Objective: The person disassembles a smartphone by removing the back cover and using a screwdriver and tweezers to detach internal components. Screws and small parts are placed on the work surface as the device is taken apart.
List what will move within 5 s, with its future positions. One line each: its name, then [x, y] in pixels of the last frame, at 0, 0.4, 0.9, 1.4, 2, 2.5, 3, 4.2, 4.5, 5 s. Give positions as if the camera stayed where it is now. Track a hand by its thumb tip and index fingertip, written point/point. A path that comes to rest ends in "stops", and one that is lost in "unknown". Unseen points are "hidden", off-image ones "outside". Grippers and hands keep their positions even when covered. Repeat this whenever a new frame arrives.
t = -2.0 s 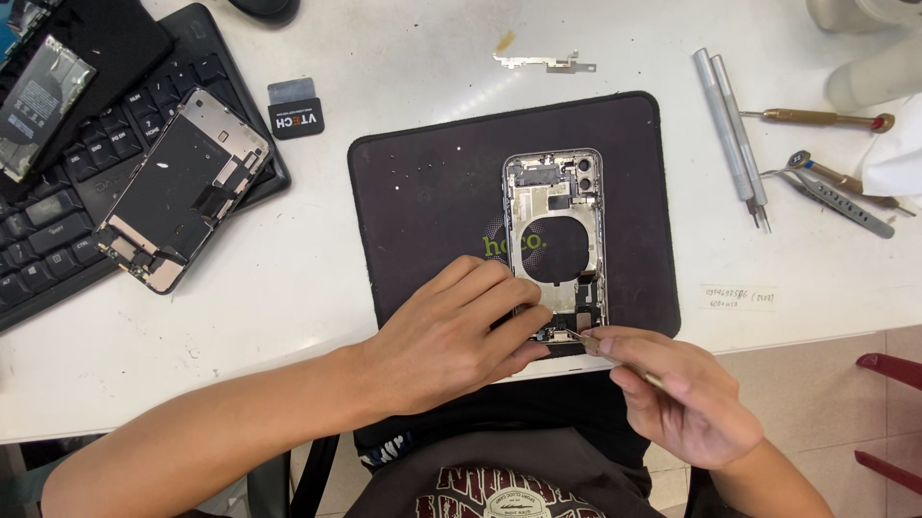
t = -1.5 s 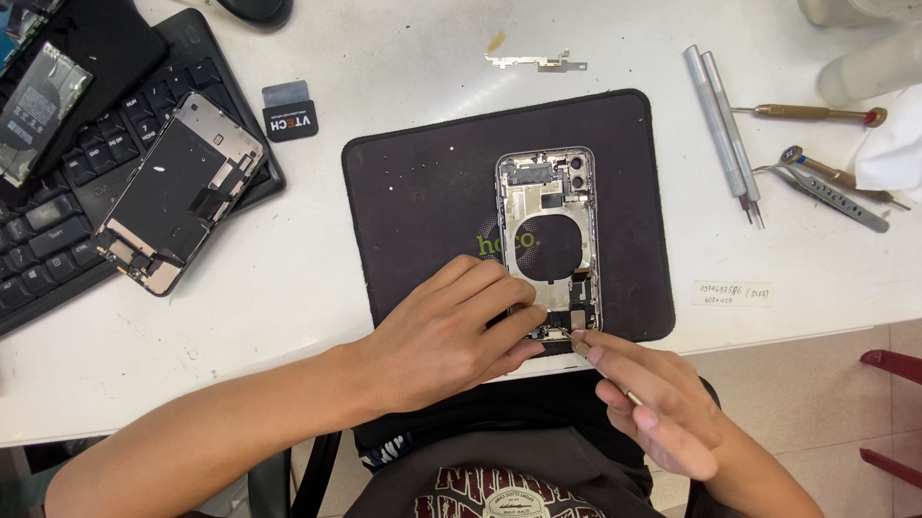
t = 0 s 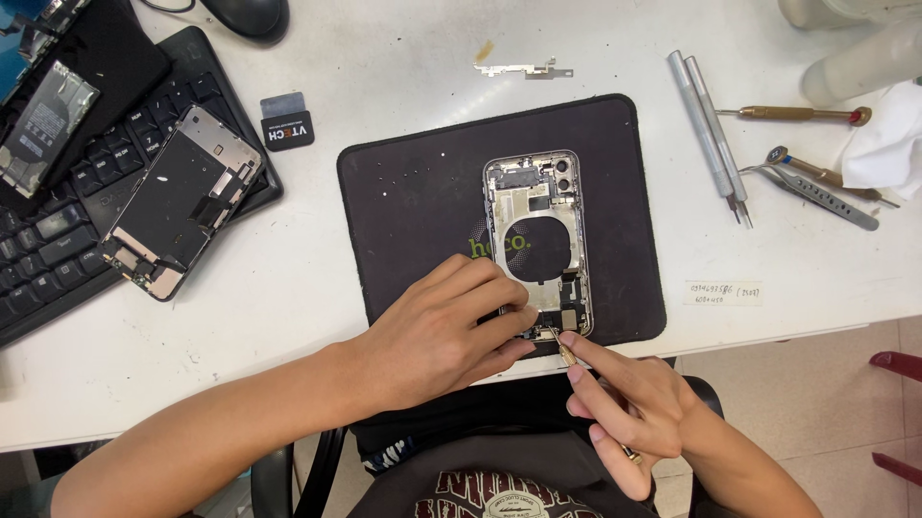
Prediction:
brass screwdriver with black cap: [594, 393] [591, 393] [591, 393] [591, 389] [592, 396] [656, 326] [727, 247] [711, 255] stops
curved metal tweezers: [823, 199] [823, 199] [823, 199] [823, 199] [823, 199] [823, 199] [823, 199] [815, 199] [743, 251] [619, 340]
left hand: [529, 356]/[530, 323] [528, 356]/[527, 324] [527, 354]/[529, 323] [518, 339]/[516, 335] [518, 362]/[536, 339] [534, 343]/[530, 346] [526, 344]/[525, 350] [512, 353]/[529, 320] stops
right hand: [569, 382]/[590, 381] [567, 381]/[605, 414] [569, 381]/[585, 370] [574, 391]/[579, 358] [588, 396]/[581, 362] [592, 403]/[594, 372] [708, 239]/[725, 194] [794, 199]/[801, 182] [804, 232]/[811, 218] [613, 356]/[598, 323]

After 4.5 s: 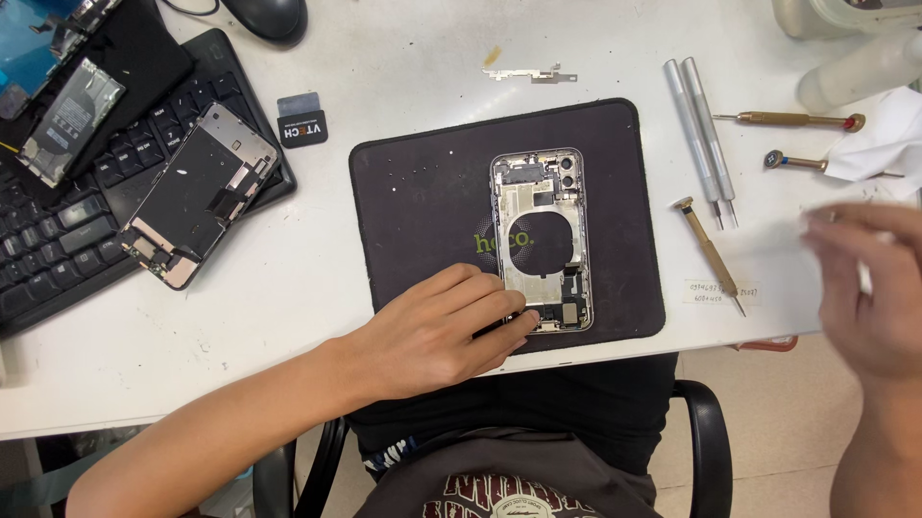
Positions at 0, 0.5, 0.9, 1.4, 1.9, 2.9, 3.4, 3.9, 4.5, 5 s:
curved metal tweezers: [742, 251] [621, 336] [616, 339] [618, 343] [620, 334] [618, 333] [620, 337] [617, 353] [614, 337] [615, 334]
right hand: [801, 233]/[807, 219] [616, 352]/[601, 319] [610, 351]/[592, 320] [607, 354]/[590, 320] [593, 344]/[588, 322] [592, 348]/[584, 321] [598, 346]/[589, 323] [605, 345]/[586, 321] [607, 345]/[588, 314] [600, 340]/[587, 316]

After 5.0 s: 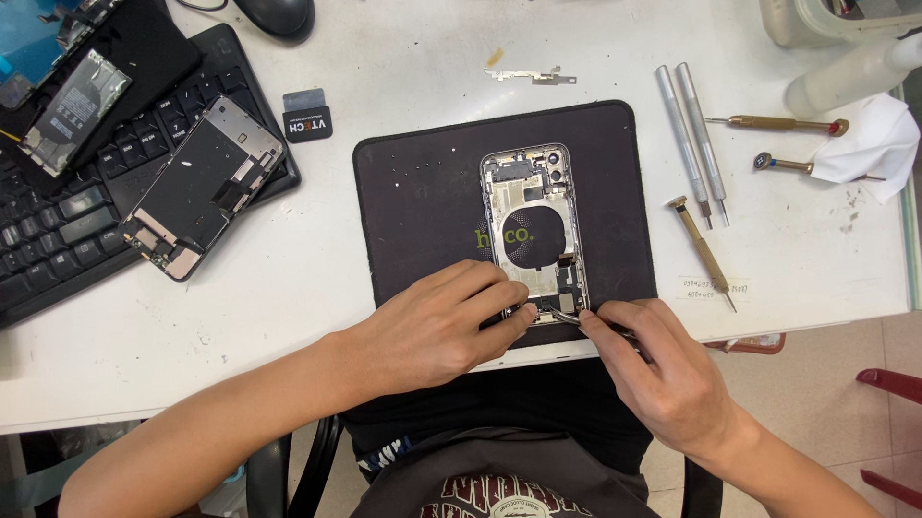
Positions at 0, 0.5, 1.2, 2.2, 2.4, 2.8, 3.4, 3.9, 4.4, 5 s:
brass screwdriver with black cap: [703, 252] [703, 252] [703, 252] [703, 252] [703, 252] [703, 252] [703, 252] [703, 252] [703, 252] [781, 279]
curved metal tweezers: [614, 331] [616, 331] [617, 334] [613, 333] [614, 333] [610, 337] [645, 340] [817, 249] stops
left hand: [508, 339]/[527, 311] [508, 342]/[528, 311] [509, 343]/[529, 313] [511, 344]/[526, 314] [512, 345]/[527, 312] [511, 348]/[527, 315] [515, 348]/[528, 315] [520, 345]/[534, 308] [520, 344]/[539, 308] [530, 336]/[539, 298]
right hand: [598, 338]/[586, 313] [597, 341]/[591, 313] [597, 341]/[589, 312] [594, 338]/[586, 312] [590, 339]/[588, 312] [597, 337]/[584, 311] [631, 328]/[632, 317] [790, 252]/[812, 237] [767, 247]/[787, 224] [754, 274]/[748, 264]

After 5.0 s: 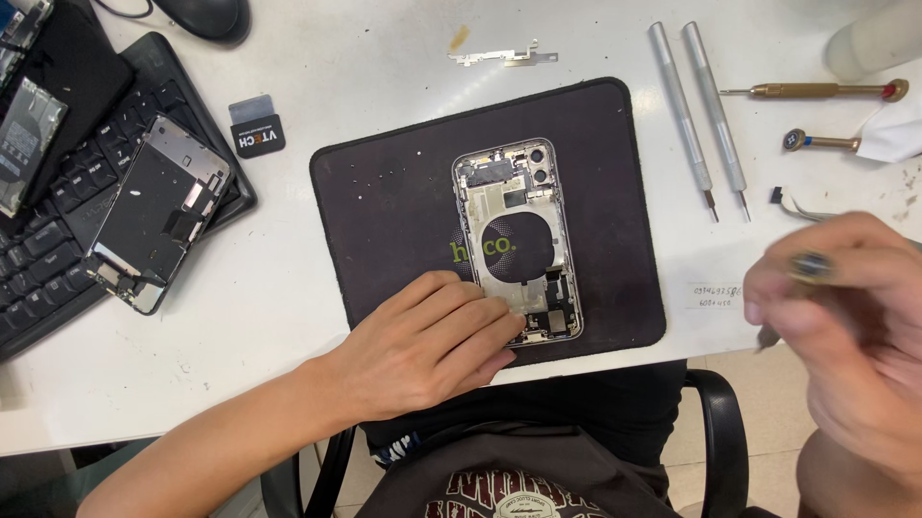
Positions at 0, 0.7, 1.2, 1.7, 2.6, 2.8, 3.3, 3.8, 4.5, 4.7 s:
brass screwdriver with black cap: [791, 295] [592, 310] [566, 341] hidden hidden hidden [625, 349] [626, 137] [643, 133] [668, 221]
left hand: [508, 353]/[515, 315] [503, 376]/[515, 325] [503, 378]/[515, 324] [499, 378]/[502, 338] [492, 379]/[509, 330] [499, 372]/[510, 328] stops
right hand: [759, 288]/[752, 275] [563, 328]/[598, 259] [523, 359]/[528, 355] [558, 401]/[506, 346] [566, 407]/[502, 350] [549, 390]/[502, 325] [593, 372]/[578, 317] [620, 144]/[598, 115] [633, 183]/[569, 130] [642, 220]/[617, 175]

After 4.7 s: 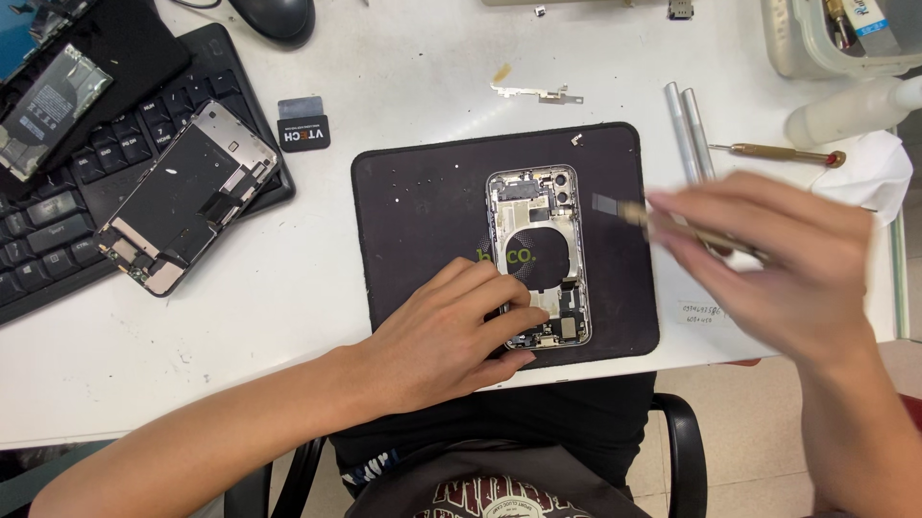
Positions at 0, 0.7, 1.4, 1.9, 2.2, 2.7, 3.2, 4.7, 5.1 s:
brass screwdriver with black cap: [689, 232] [624, 322] [598, 337] [573, 269] [600, 286] [608, 319] [548, 283] [599, 300] [588, 333]
right hand: [664, 231]/[653, 189] [589, 334]/[625, 276] [573, 361]/[589, 325] [560, 260]/[551, 205] [589, 281]/[601, 219] [586, 326]/[616, 278] [548, 287]/[539, 228] [586, 307]/[605, 255] [579, 344]/[578, 311]

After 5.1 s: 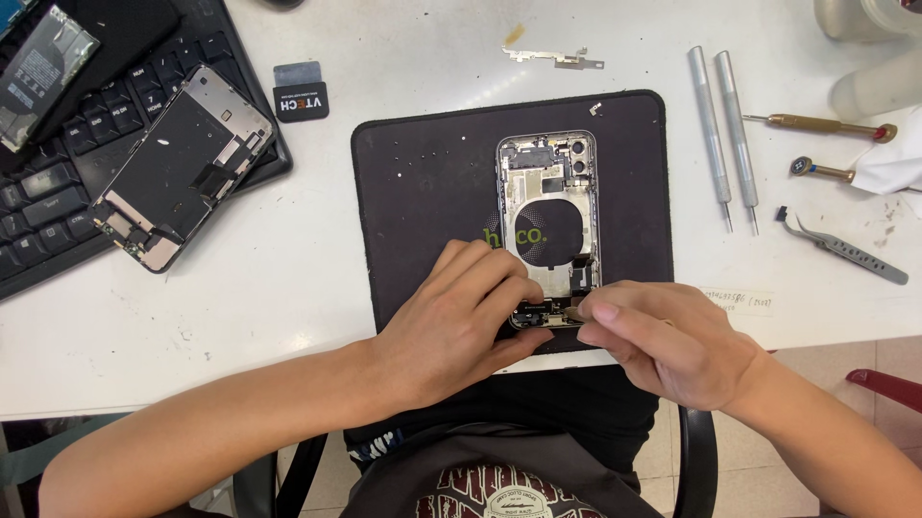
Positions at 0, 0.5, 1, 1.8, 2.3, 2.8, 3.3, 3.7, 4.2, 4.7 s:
brass screwdriver with black cap: [602, 319] [596, 325] [580, 246] [647, 237] [668, 234] [668, 237] [672, 235] [673, 232] [668, 236] [662, 248]
black rectangular vibration motor: [534, 308] [534, 308] [534, 308] [534, 308] [540, 315] [553, 320] [502, 122] [421, 28] [411, 9] [411, 9]
left hand: [546, 347]/[535, 303] [546, 347]/[535, 304] [544, 340]/[531, 301] [545, 331]/[539, 279] [537, 312]/[532, 299] [541, 324]/[530, 307] [481, 124]/[482, 103] [415, 15]/[412, 5] [538, 342]/[544, 301] [537, 336]/[528, 316]
right hand: [591, 330]/[593, 297] [576, 356]/[590, 336] [563, 235]/[555, 184] [651, 211]/[660, 163] [670, 210]/[679, 160] [672, 212]/[679, 159] [677, 211]/[683, 162] [674, 211]/[689, 159] [646, 234]/[698, 167] [641, 247]/[687, 182]

